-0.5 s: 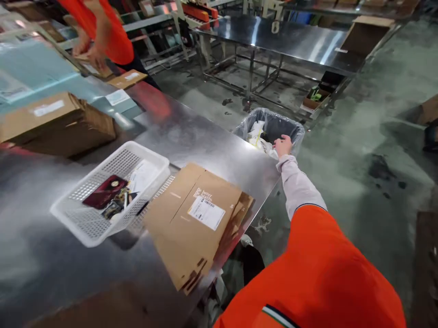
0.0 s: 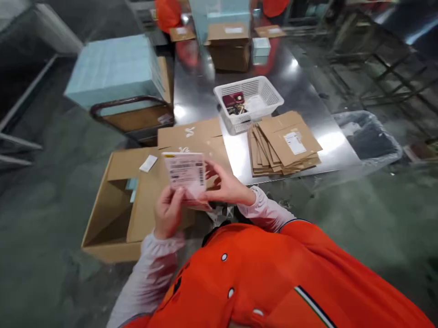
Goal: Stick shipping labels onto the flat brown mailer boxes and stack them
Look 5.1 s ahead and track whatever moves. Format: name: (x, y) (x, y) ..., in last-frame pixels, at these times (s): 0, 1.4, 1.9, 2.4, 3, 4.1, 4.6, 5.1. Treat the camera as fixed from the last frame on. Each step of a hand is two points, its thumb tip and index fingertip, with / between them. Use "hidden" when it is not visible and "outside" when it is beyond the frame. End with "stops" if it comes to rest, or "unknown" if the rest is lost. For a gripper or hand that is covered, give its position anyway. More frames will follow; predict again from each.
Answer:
strip of shipping labels: (186, 175) (205, 204) (192, 184) (175, 158) (208, 199) hidden (189, 170) (218, 199)
flat brown mailer box: (194, 148) (194, 148) (191, 159) (267, 129) (280, 143) (280, 143) (280, 143) hidden
flat brown mailer box: hidden hidden hidden (196, 152) (196, 152) (196, 152) (254, 117) (276, 140)
left hand: (181, 193)/(184, 198) (212, 223)/(213, 216) unknown
right hand: (202, 197)/(201, 163) (190, 150)/(193, 134) (211, 171)/(208, 162) (286, 134)/(291, 130) (201, 183)/(201, 180) (206, 181)/(201, 174) (279, 132)/(286, 123) (211, 194)/(204, 186)

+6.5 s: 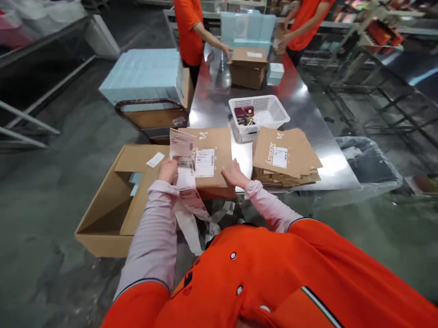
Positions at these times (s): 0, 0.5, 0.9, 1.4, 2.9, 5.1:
strip of shipping labels: (185, 169) (204, 179) (221, 190) (205, 195) (224, 198) (197, 144)
flat brown mailer box: (204, 158) (284, 141) (285, 152) (285, 152) hidden hidden
flat brown mailer box: hidden hidden hidden hidden (206, 160) (248, 136)
right hand: (221, 167)/(225, 159) (283, 150)/(290, 143) (216, 190)/(213, 182) (201, 160)/(203, 160) (220, 188)/(217, 171) (277, 144)/(282, 138)

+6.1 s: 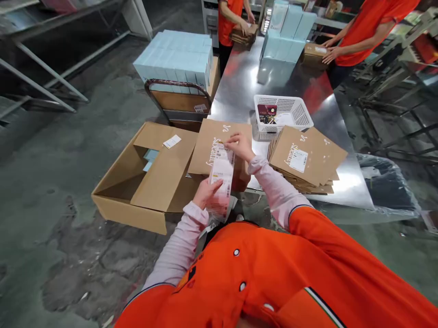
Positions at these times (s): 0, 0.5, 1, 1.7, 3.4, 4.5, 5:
strip of shipping labels: (221, 179) (198, 172) (220, 128) (230, 183) (241, 159) (219, 192) (224, 173)
flat brown mailer box: (220, 149) (220, 149) (269, 127) (308, 148) hidden hidden hidden
left hand: (225, 180)/(223, 179) (198, 164)/(199, 166) (220, 135)/(221, 137) (228, 168)/(226, 172) (238, 170)/(234, 164) (221, 205)/(221, 202) unknown
right hand: (224, 147)/(226, 146) (220, 184)/(215, 176) (293, 148)/(301, 142) (228, 167)/(227, 165) (259, 169)/(262, 157) (223, 144)/(229, 132) (237, 168)/(242, 162)

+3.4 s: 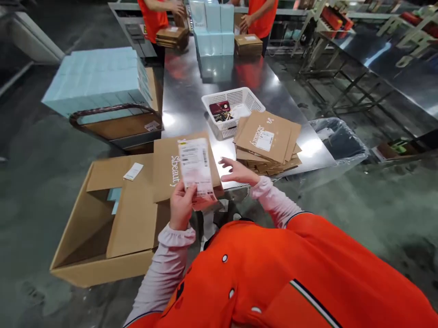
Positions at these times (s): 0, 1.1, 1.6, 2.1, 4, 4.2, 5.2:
strip of shipping labels: (196, 170) (194, 208) (190, 189) (184, 163) (160, 154) (166, 162) (196, 203)
flat brown mailer box: (179, 166) (179, 166) (184, 167) (253, 132) (262, 138) (262, 138) hidden
flat brown mailer box: hidden hidden hidden (200, 157) (203, 141) (247, 129) (254, 138)
left hand: (196, 183)/(193, 178) (198, 222)/(200, 217) unknown
right hand: (221, 172)/(222, 158) (182, 158)/(185, 143) (204, 177)/(209, 168) (261, 145)/(272, 137) (235, 151)/(240, 143) (254, 144)/(266, 136) (185, 160)/(188, 146)

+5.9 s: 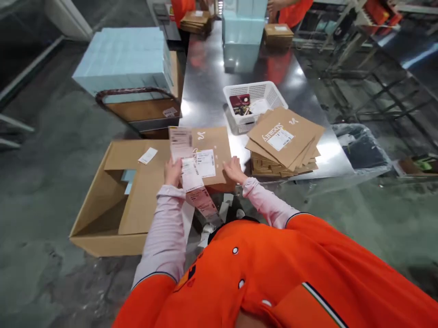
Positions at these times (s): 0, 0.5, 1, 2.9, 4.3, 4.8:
strip of shipping labels: (196, 179) (214, 162) (214, 195) (217, 164) (177, 201) (196, 186)
flat brown mailer box: (204, 157) (286, 132) (296, 134) hidden hidden hidden
right hand: (227, 162)/(236, 156) (279, 147)/(286, 142) (211, 178)/(210, 174) (255, 160)/(259, 151) (205, 199)/(198, 185) (231, 161)/(236, 153)

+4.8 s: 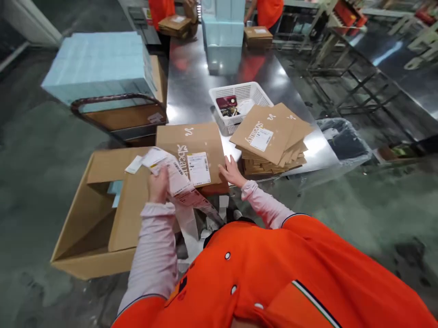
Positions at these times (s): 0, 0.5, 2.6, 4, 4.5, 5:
strip of shipping labels: (185, 192) (205, 170) (190, 181) (185, 200) (168, 172) (198, 176)
flat brown mailer box: (192, 157) (268, 135) hidden hidden hidden hidden
flat brown mailer box: hidden (188, 163) (271, 133) (272, 136) (272, 136) hidden
flat brown mailer box: hidden hidden (195, 160) (195, 160) (194, 156) (271, 130)
right hand: (219, 163)/(224, 154) (216, 184)/(212, 172) (270, 146)/(283, 138) (195, 199)/(186, 186) (217, 164)/(223, 155) (222, 181)/(228, 157)

